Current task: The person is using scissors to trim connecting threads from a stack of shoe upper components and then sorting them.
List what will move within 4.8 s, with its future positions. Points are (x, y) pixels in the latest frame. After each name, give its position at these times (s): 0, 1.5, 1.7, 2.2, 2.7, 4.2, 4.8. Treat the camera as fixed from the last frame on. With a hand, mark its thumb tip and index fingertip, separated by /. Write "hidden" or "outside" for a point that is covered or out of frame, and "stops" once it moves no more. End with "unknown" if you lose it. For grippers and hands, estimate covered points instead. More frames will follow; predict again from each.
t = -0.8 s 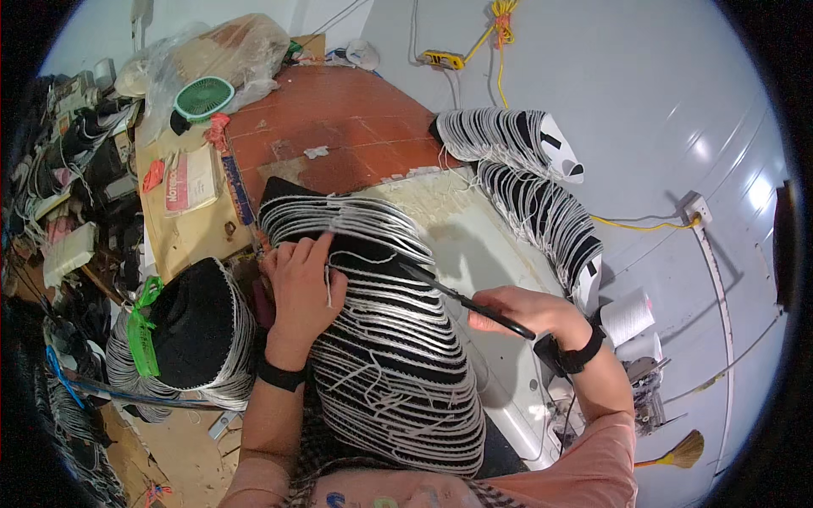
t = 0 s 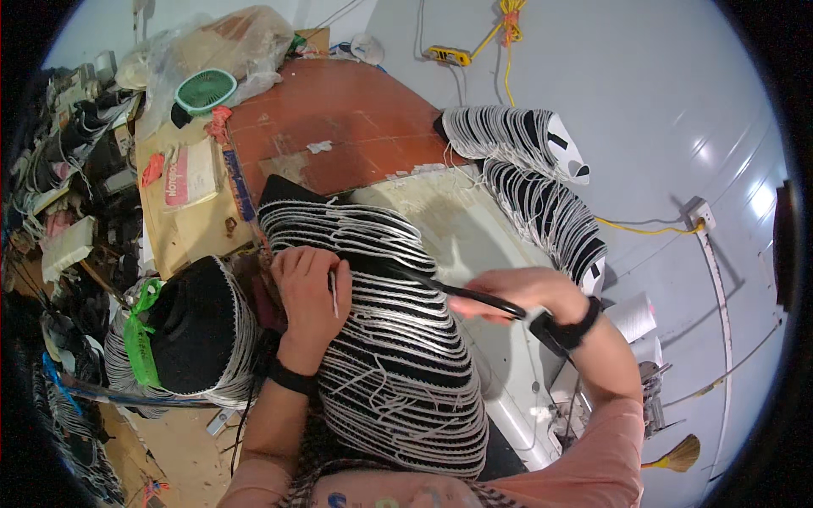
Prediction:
black scissors: (457, 292) (471, 276) (408, 247) (472, 282) (450, 263) (418, 239) (441, 245)
left hand: (340, 270)/(336, 266) (348, 270)/(344, 259) (349, 267)/(345, 248) (349, 260)/(345, 249) (350, 260)/(341, 250) (345, 258)/(343, 248) (348, 259)/(340, 217)
right hand: (448, 310)/(478, 318) (469, 294)/(489, 306) (387, 252)/(424, 277) (469, 298)/(493, 310) (442, 275)/(478, 284) (400, 248)/(442, 261) (427, 259)/(466, 266)

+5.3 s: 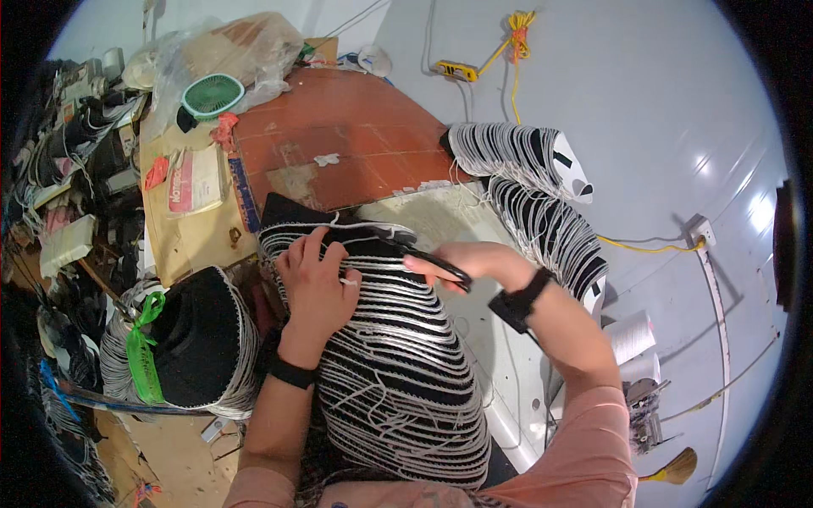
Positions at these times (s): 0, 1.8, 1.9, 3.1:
black scissors: (424, 258) (520, 347) stops
stack of black shoe uppers with white edging: (387, 349) (438, 418) (446, 430) hidden
left hand: (347, 271)/(341, 255) (294, 304)/(319, 304) (328, 346)/(337, 342) unknown
right hand: (406, 267)/(444, 292) (524, 407)/(495, 403) (530, 390)/(511, 394) (57, 384)/(45, 372)

